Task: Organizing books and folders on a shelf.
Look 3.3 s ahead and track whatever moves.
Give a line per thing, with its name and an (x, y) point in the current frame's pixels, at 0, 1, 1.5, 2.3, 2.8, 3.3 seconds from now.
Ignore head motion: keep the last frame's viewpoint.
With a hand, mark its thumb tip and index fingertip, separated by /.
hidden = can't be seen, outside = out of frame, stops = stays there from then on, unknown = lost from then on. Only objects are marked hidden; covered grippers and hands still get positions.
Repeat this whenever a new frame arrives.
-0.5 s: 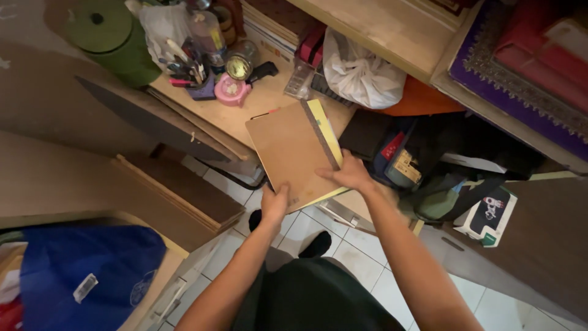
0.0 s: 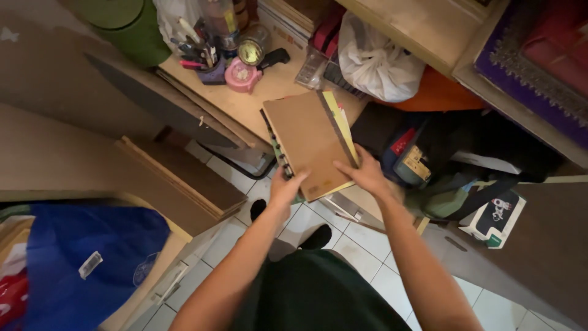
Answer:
stack of brown and yellow notebooks: (311, 144) (431, 218) outside (571, 268) (558, 276) (558, 276)
left hand: (306, 170)/(297, 162) (378, 234)/(384, 201) (572, 308)/(557, 279) (529, 271)/(515, 266) (381, 241)/(372, 236) (318, 190)/(313, 184)
right hand: (335, 164)/(355, 143) (438, 259)/(440, 239) outside outside (525, 234)/(537, 223) (354, 181)/(374, 172)

